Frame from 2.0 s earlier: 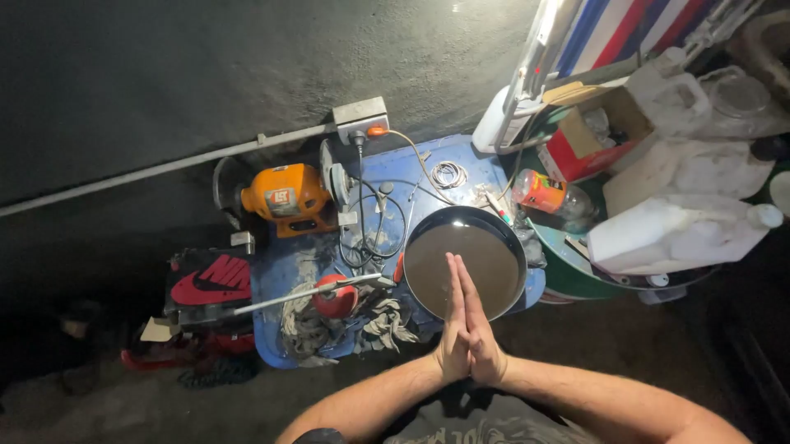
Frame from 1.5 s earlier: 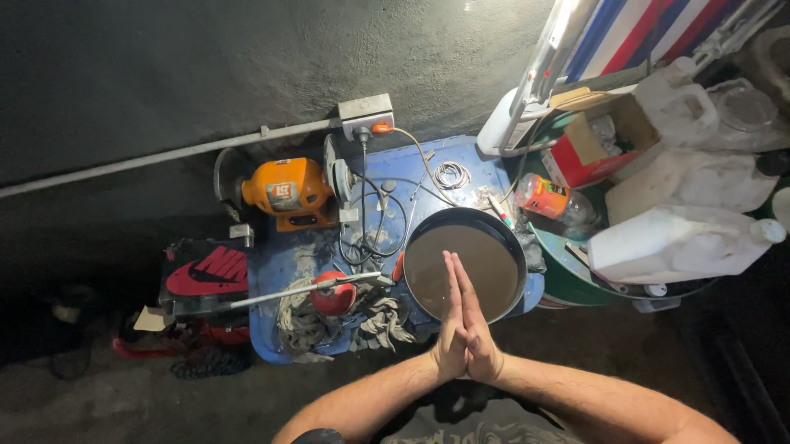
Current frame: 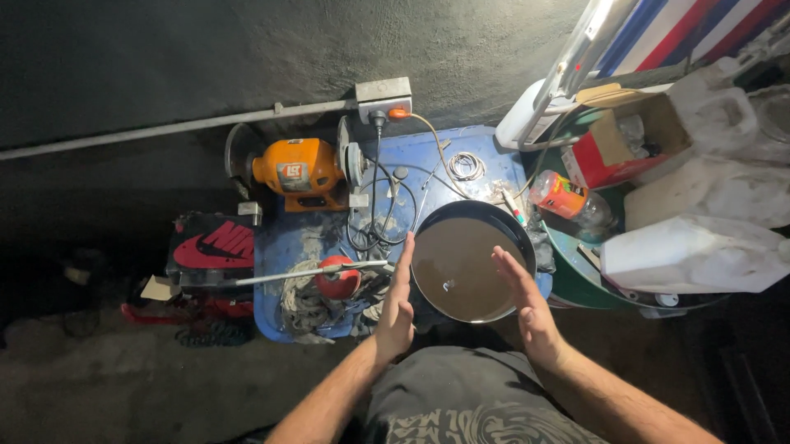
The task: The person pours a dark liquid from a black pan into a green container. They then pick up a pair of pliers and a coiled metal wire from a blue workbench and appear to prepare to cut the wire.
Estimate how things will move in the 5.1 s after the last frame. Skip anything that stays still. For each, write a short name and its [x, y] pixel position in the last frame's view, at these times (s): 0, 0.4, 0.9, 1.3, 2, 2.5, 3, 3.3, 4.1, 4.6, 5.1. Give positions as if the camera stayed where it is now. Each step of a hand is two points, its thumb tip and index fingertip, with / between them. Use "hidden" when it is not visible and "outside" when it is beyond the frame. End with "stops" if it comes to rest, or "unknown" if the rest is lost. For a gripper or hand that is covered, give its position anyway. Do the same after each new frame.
round black pan: [472, 261] [472, 261] [472, 260] [473, 261] [490, 260] stops
small white funnel: outside outside outside outside outside outside outside outside outside outside [787, 250]
left hand: [403, 304]/[409, 237] [416, 291]/[413, 283] [431, 286]/[407, 276] [423, 289]/[416, 289] [460, 273]/[429, 278] [730, 305]/[744, 282] outside outside/[769, 230] outside outside outside
right hand: [527, 310]/[502, 254] [539, 284]/[517, 256] [532, 291]/[540, 278] [522, 289]/[538, 271] [604, 281]/[606, 246] [725, 315]/[728, 295] outside outside outside outside outside

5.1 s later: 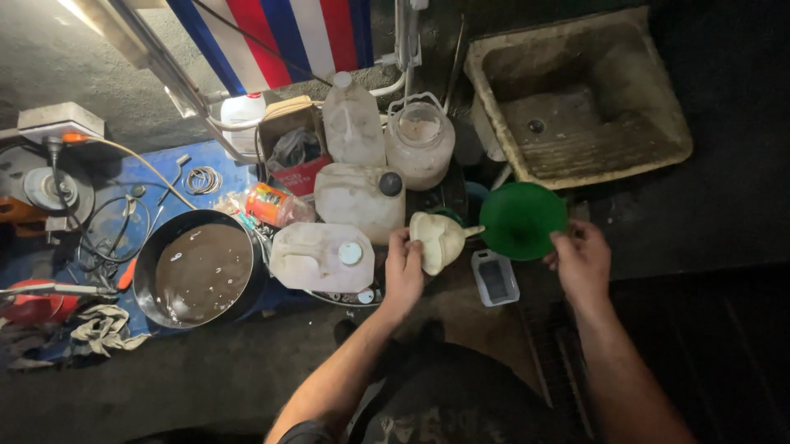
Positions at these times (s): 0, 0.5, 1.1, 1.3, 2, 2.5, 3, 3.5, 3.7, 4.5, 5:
large green funnel: [522, 222] [546, 206] [395, 199] [349, 169] [357, 135] [357, 141] [363, 141] [360, 137] [357, 137] [375, 158] [395, 176]
black jug cap: [390, 184] [390, 184] [389, 184] [388, 184] [387, 185] [385, 187] [386, 186] [388, 185] [386, 178] [448, 231] [442, 234]
left hand: [410, 241]/[411, 232] [431, 243]/[419, 243] [345, 212]/[351, 200] [304, 175]/[313, 172] [317, 141]/[320, 149] [329, 156]/[331, 163] [337, 156]/[336, 162] [336, 154]/[336, 161] [333, 153]/[335, 159] [329, 162]/[325, 174] [329, 157]/[318, 176]
right hand: [557, 235]/[566, 225] [575, 231]/[589, 220] [451, 210]/[449, 195] [401, 194]/[419, 193] [371, 191]/[403, 185] [387, 200]/[397, 188] [396, 203]/[391, 184] [385, 194]/[400, 179] [390, 194]/[382, 188] [447, 245]/[448, 226] [437, 232]/[440, 224]

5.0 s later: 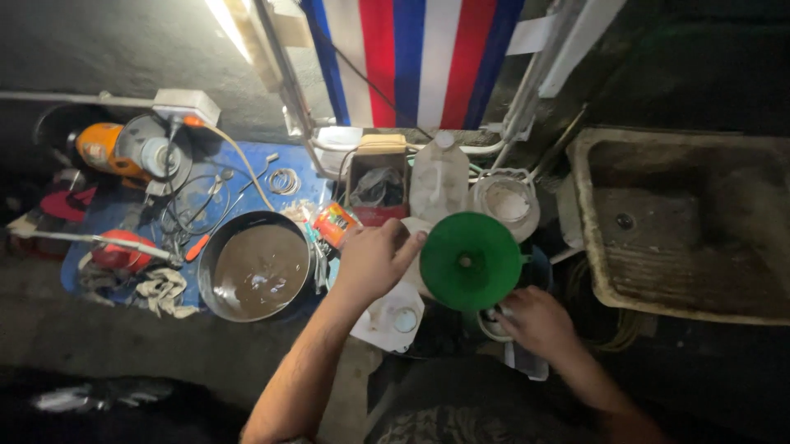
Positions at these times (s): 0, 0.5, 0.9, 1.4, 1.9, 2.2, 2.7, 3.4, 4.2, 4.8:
round black pan: [257, 266] [256, 266] [268, 263] [279, 265] [280, 265] [280, 261] [268, 226] [300, 201] [378, 166] [433, 144]
left hand: [422, 234]/[403, 242] [228, 317]/[215, 326] [222, 312]/[213, 314] [223, 297]/[211, 299] [230, 306]/[229, 298] [230, 306]/[229, 296] [196, 280]/[192, 262] [205, 259]/[208, 230] [298, 229]/[297, 220] [359, 221]/[347, 192]
right hand: [496, 317]/[502, 308] [548, 307]/[544, 300] [318, 381]/[314, 380] [299, 298]/[307, 299] [282, 307]/[304, 288] [291, 309]/[325, 295] [272, 281]/[303, 256] [279, 275]/[345, 239] [406, 255]/[471, 204] [495, 220]/[525, 173]

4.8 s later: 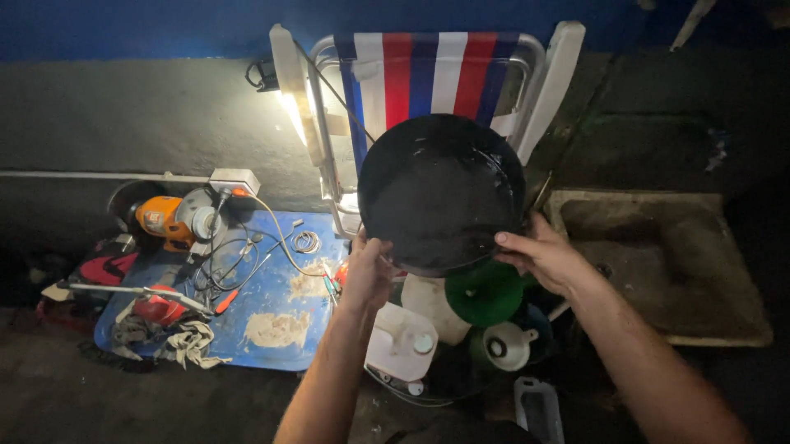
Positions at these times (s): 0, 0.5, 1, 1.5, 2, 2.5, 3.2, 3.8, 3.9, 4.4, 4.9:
round black pan: [441, 195] [470, 182] [466, 186] [462, 188] [460, 184] stops
left hand: [393, 242]/[382, 224] [448, 231]/[411, 208] [452, 235]/[414, 211] [457, 233]/[407, 214] [458, 231]/[402, 210] [455, 234]/[401, 207] [460, 234]/[401, 207] [460, 237]/[401, 207] stops
right hand: [493, 233]/[511, 207] [525, 220]/[528, 193] [515, 228]/[519, 197] [505, 234]/[512, 197] [500, 237]/[510, 199] [502, 238]/[515, 195] [499, 239]/[514, 192] [500, 243]/[516, 192] stops

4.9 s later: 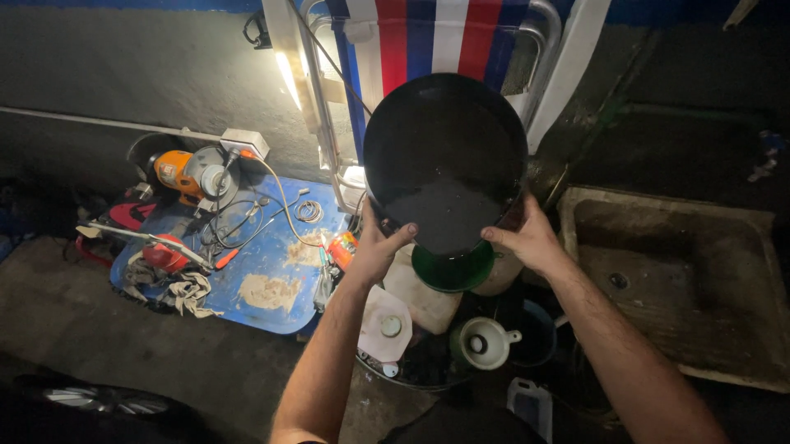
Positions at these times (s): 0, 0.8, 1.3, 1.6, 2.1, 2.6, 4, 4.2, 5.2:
left hand: [420, 223]/[375, 184] [425, 225]/[376, 182] [425, 225]/[376, 181] [427, 226]/[378, 182] [425, 229]/[374, 187] [428, 228]/[376, 184] [429, 233]/[369, 190] stops

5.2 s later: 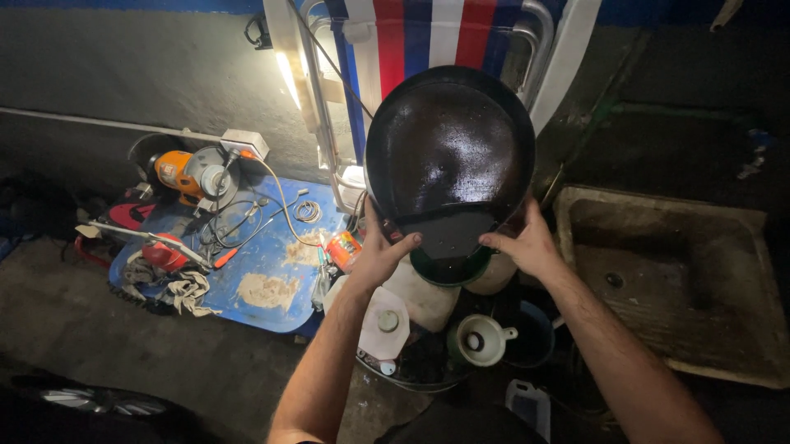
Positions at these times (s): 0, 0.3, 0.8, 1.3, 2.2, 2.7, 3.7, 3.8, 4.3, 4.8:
round black pan: [449, 162] [451, 161] [452, 161] [454, 164] [458, 168] [461, 170] [467, 182] [467, 181] [469, 184] [472, 198]
left hand: [428, 234]/[367, 189] [429, 233]/[368, 188] [429, 238]/[367, 186] [429, 242]/[371, 187] [423, 249]/[368, 184] [414, 254]/[369, 186] [409, 261]/[387, 203] [409, 262]/[387, 204] [406, 254]/[399, 213] [412, 254]/[410, 234]
right hand: [481, 245]/[513, 192] [481, 243]/[514, 190] [483, 245]/[517, 191] [489, 241]/[522, 184] [491, 249]/[525, 192] [496, 253]/[521, 202] [504, 255]/[518, 209] [515, 257]/[523, 213] [512, 252]/[522, 206] [513, 252]/[517, 213]

